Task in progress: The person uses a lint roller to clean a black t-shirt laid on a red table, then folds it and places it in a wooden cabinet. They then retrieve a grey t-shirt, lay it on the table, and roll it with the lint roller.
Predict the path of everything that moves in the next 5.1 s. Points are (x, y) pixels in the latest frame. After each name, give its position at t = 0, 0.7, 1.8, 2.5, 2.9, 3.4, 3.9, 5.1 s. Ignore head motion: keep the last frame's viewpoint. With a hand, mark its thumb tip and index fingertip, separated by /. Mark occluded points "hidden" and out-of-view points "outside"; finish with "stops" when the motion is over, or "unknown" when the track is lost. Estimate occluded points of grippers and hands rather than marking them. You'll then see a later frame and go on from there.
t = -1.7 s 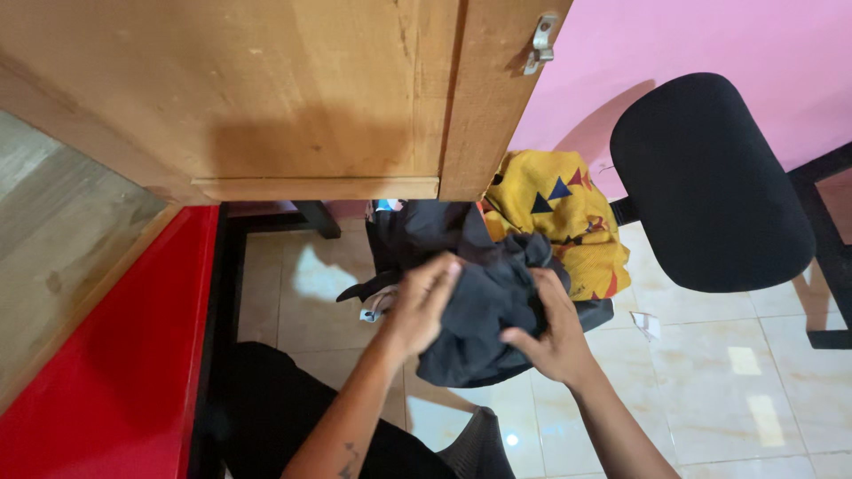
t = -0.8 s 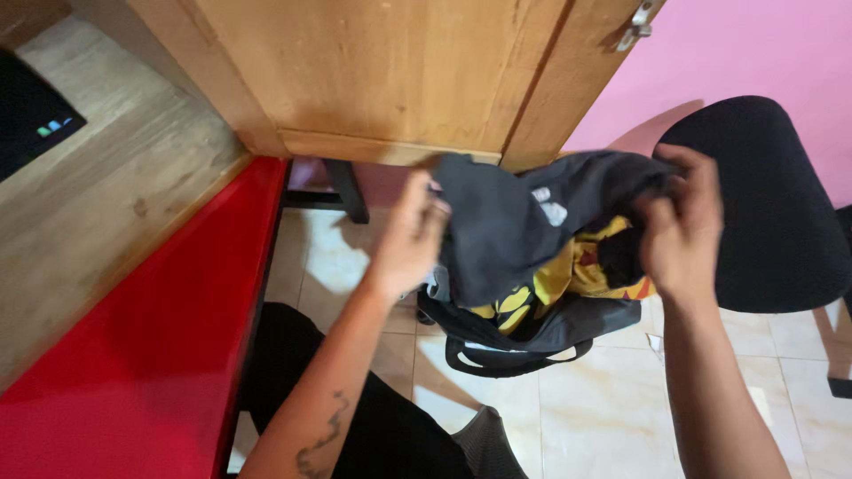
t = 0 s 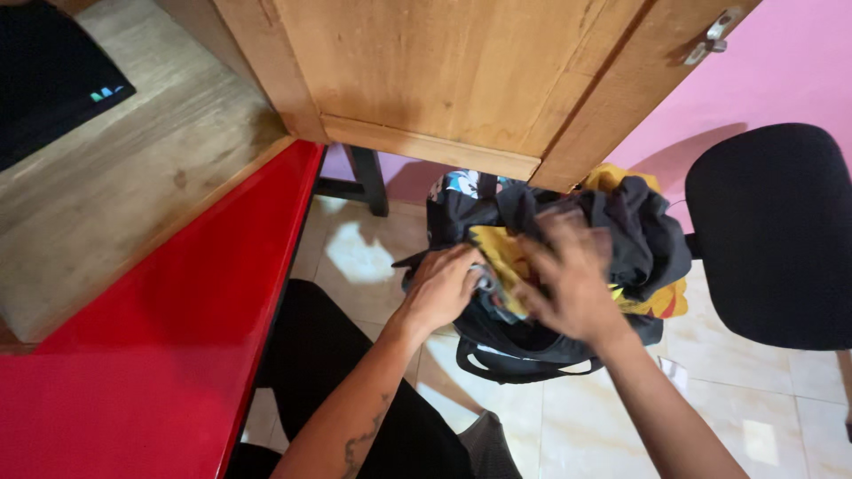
grey t-shirt: (490, 289) (363, 266) outside outside outside outside outside outside
blue-handled lint roller: hidden outside outside outside outside (72, 404) outside outside
left hand: (477, 270)/(478, 263) (287, 208)/(305, 167) outside outside outside outside outside outside
right hand: (529, 286)/(535, 242) (402, 322)/(405, 237) unknown

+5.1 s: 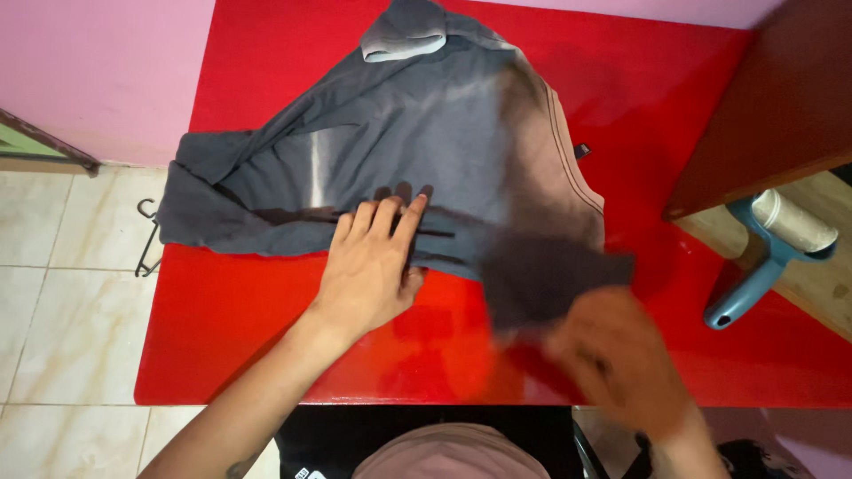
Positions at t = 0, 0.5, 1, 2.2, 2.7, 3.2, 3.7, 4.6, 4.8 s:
grey t-shirt: (399, 166) (410, 203) (432, 222) (425, 229) (417, 217) (401, 232) (397, 235) (401, 227) (402, 220)
left hand: (412, 270)/(418, 195) (394, 355)/(393, 313) (321, 270)/(327, 234) (338, 103)/(348, 51) (402, 261)/(392, 184) (289, 147)/(287, 127) (167, 78)/(182, 73) (190, 90)/(180, 79) (186, 107)/(156, 65)
right hand: (547, 353)/(550, 345) (492, 197)/(488, 150) (495, 189)/(500, 152) (578, 57)/outside (580, 123)/(630, 86) (473, 122)/(489, 80) (449, 152)/(439, 100) (431, 75)/(432, 63) (442, 75)/(430, 38)

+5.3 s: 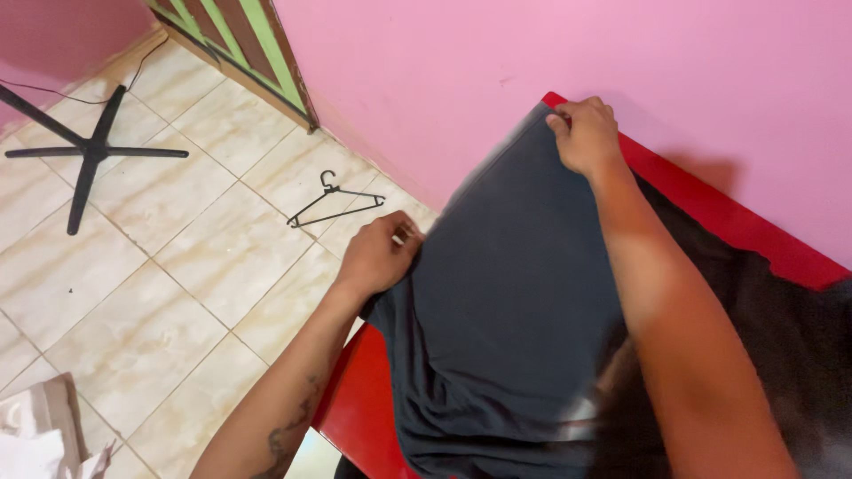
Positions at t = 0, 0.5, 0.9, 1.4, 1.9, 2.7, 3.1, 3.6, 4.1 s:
grey t-shirt: (572, 339) (568, 354) (566, 354) (559, 325) (560, 310) (563, 312) (569, 301) (579, 305) (567, 325)
left hand: (421, 235)/(413, 238) (528, 156)/(518, 142) (530, 158)/(520, 150) (483, 181)/(480, 179) (447, 238)/(444, 242) (375, 305)/(352, 311) (354, 309)/(350, 279) (334, 346)/(332, 288) (312, 361)/(323, 316)
right hand: (551, 118)/(556, 110) (537, 151)/(544, 127) (544, 136)/(544, 129) (564, 84)/(568, 78) (575, 78)/(582, 73) (507, 139)/(518, 114) (453, 238)/(461, 190) (431, 405)/(448, 375) (441, 460)/(455, 445)

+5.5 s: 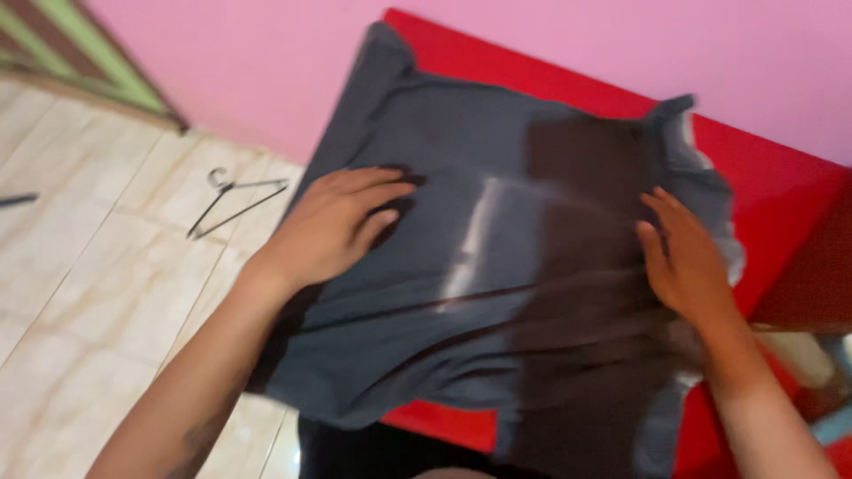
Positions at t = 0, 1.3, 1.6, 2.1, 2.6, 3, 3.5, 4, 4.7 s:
grey t-shirt: (493, 259) (521, 256) (503, 243) (537, 246) (556, 207) (548, 219) (538, 214) (537, 216) (544, 222)
left hand: (385, 219)/(398, 189) (381, 39)/outside (596, 139)/(629, 124) (641, 174)/(672, 158) (733, 287)/(761, 256) (617, 424)/(651, 373) (509, 371)/(518, 350) (476, 350)/(501, 329) (534, 350)/(555, 335)
right hand: (640, 229)/(646, 198) (792, 134)/(796, 141) (809, 131)/outside (743, 407)/(785, 376) (740, 443)/(762, 458) (790, 431)/(820, 449) (590, 409)/(618, 386) (636, 417)/(644, 406) (674, 412)/(684, 402)

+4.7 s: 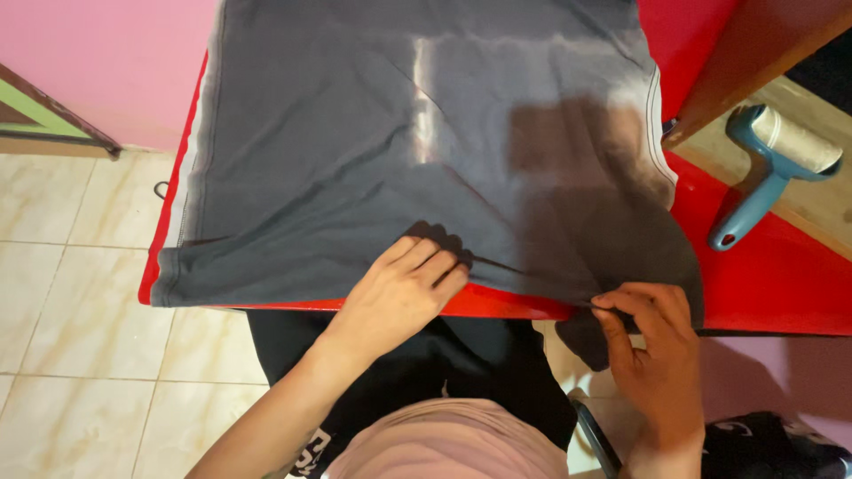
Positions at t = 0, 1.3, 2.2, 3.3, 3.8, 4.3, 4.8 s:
grey t-shirt: (426, 160) (427, 163) (402, 159) (314, 132) (303, 135) (312, 133) (307, 151)
left hand: (445, 288)/(461, 268) (381, 318)/(393, 294) (255, 327)/(263, 299) (189, 312)/(151, 286) (158, 313)/(144, 324) (134, 324)/(129, 319) (243, 269)/(194, 215)
right hand: (599, 310)/(605, 297) (568, 331)/(575, 317) (517, 327)/(530, 307) (188, 199)/(180, 192) (209, 206)/(197, 208) (193, 176)/(184, 170) (207, 122)/(189, 117)

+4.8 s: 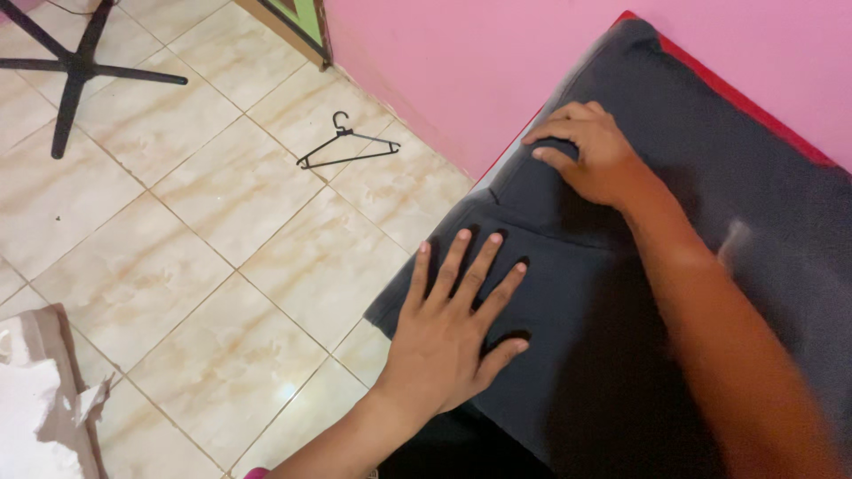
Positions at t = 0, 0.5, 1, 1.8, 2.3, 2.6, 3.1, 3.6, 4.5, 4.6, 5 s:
grey t-shirt: (652, 279) (639, 266) (640, 278) (652, 270) (670, 336) (680, 348) (641, 318) (684, 313) (665, 320) (659, 313) (657, 299)
left hand: (525, 344)/(519, 265) (507, 349)/(475, 260) (547, 283)/(548, 203) (571, 276)/(572, 197) (665, 177)/(679, 104) (683, 151)/(687, 84) (775, 238)/(801, 186) (812, 285)/outside (565, 212)/(575, 149) (552, 202)/(562, 139) outside
right hand: (539, 156)/(530, 143) (553, 114)/(545, 107) (577, 89)/(580, 81) outside (810, 250)/(850, 201) outside outside outside outside outside outside

